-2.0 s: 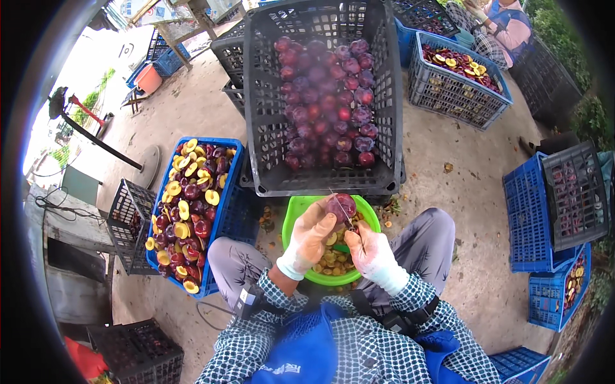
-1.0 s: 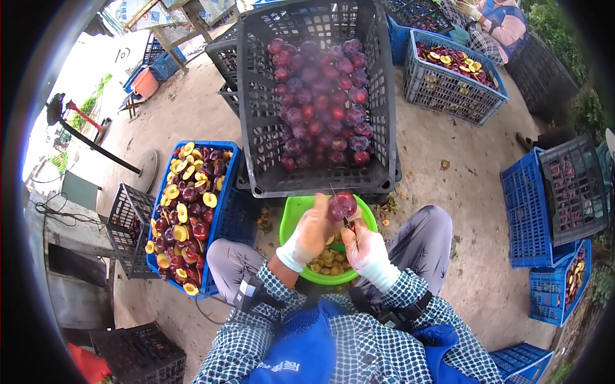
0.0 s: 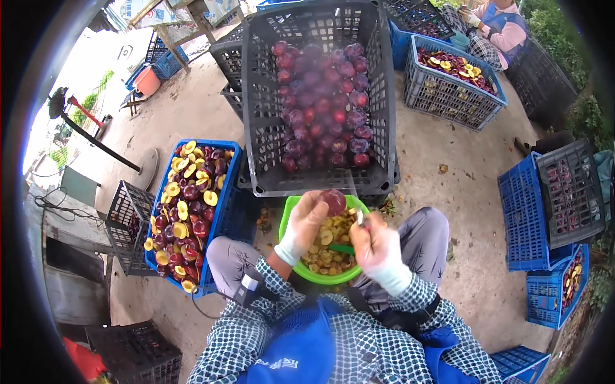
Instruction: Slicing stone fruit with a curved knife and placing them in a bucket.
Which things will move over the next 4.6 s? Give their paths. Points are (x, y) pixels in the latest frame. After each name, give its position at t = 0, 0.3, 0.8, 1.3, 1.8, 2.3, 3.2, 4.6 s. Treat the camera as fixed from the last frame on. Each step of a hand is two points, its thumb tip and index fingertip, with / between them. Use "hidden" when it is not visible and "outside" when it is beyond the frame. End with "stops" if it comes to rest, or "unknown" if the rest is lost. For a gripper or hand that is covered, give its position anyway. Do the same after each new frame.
curved knife with red handle: (358, 209) (348, 203) (329, 263) (352, 195) (361, 176) (364, 166) (328, 235) (366, 202)
dark red plum: (332, 203) (348, 227) (340, 228) (333, 229) hidden hidden hidden hidden
dark purple plum: hidden hidden hidden hidden hidden (324, 149) (327, 216) (341, 221)
dark red plum: hidden hidden hidden hidden hidden (314, 167) (320, 248) (324, 257)
left hand: (328, 207)/(332, 194) (335, 219)/(345, 216) (346, 234)/(355, 243) (311, 208)/(332, 234) (292, 142)/(286, 136) (314, 139)/(328, 149) (311, 206)/(329, 208) (328, 224)/(343, 218)
right hand: (348, 227)/(357, 213) (331, 240)/(350, 212) (336, 266)/(333, 248) (359, 208)/(341, 209) (355, 198)/(351, 197) (361, 186)/(358, 183) (329, 244)/(331, 233) (346, 227)/(349, 211)

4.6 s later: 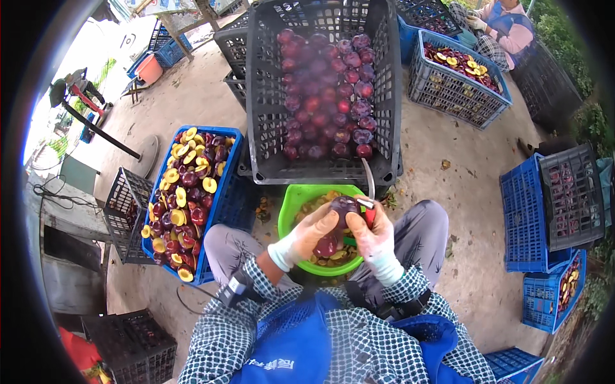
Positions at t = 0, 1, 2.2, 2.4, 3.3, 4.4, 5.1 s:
curved knife with red handle: (371, 192) (344, 227) (360, 193) (351, 217) (343, 177) (368, 163) (360, 170)
dark purple plum: (345, 210) (338, 214) (350, 220) (346, 230) (334, 209) hidden hidden
dark red plum: (326, 246) (322, 249) (327, 258) (331, 262) (300, 240) hidden hidden
left hand: (332, 212)/(347, 207) (326, 220)/(338, 205) (326, 212)/(345, 213) (338, 212)/(355, 218) (305, 205)/(313, 207) (217, 145)/(208, 132) (318, 155)/(335, 155)
right hand: (350, 216)/(353, 200) (339, 239)/(350, 234) (338, 228)/(358, 201) (330, 246)/(348, 217) (341, 194)/(329, 192) (359, 178)/(350, 182) (360, 187)/(362, 189)

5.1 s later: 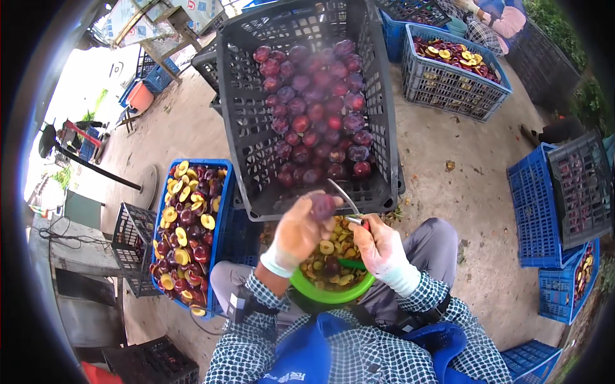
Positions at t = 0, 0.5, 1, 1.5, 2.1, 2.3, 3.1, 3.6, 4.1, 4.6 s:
curved knife with red handle: (353, 208) (331, 234) (336, 227) (335, 234) (333, 255) (329, 253) (337, 246) (351, 233) (356, 222) (360, 214)
dark red plum: (322, 206) (326, 236) (324, 236) (305, 236) (322, 252) (325, 250) (329, 246) (348, 262) (342, 256) (337, 252)
left hand: (305, 197)/(324, 192) (310, 235)/(328, 222) (316, 236)/(332, 226) (293, 245)/(304, 217) (313, 258)/(321, 227) (312, 252)/(329, 233) (336, 259)/(319, 227) (335, 259)/(345, 243) (345, 262)/(361, 280) (312, 238)/(333, 257)
right hand: (355, 229)/(357, 228) (334, 254)/(343, 253) (337, 250)/(337, 256) (343, 261)/(347, 260) (332, 272)/(338, 263) (331, 269)/(338, 253) (335, 266)/(333, 271) (326, 276)/(356, 247) (342, 299)/(346, 284) (370, 230)/(350, 237)

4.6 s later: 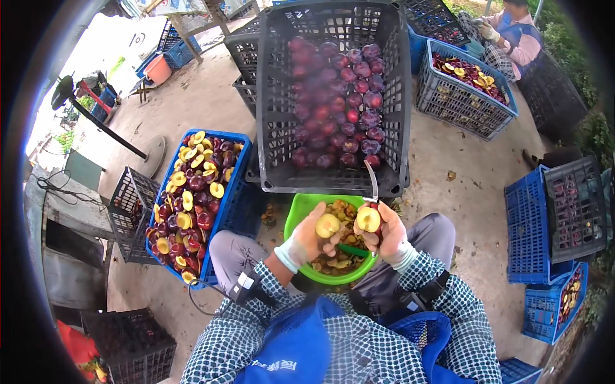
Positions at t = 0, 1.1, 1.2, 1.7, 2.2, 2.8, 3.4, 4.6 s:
curved knife with red handle: (374, 189) (387, 172) (378, 181) (356, 214) (355, 223) (352, 219) (348, 216) (354, 202)
dark purple plum: hidden (355, 175) (356, 193) (346, 221) (353, 223) (343, 208) (345, 215) (353, 231)
dark red plum: hidden (341, 195) (344, 215) (337, 246) (335, 240) (332, 235) (335, 238) (345, 253)
left hand: (326, 208)/(342, 230) (342, 163)/(360, 161) (350, 191)/(359, 177) (332, 217)/(352, 211) (345, 219)/(355, 212) (336, 211)/(343, 197) (339, 211)/(348, 204) (340, 224)/(354, 225)
right hand: (381, 204)/(361, 210) (384, 195)/(379, 189) (377, 204)/(372, 197) (360, 235)/(363, 234) (354, 237)/(363, 237) (352, 239)/(360, 237) (345, 235)/(355, 233) (341, 237)/(362, 220)

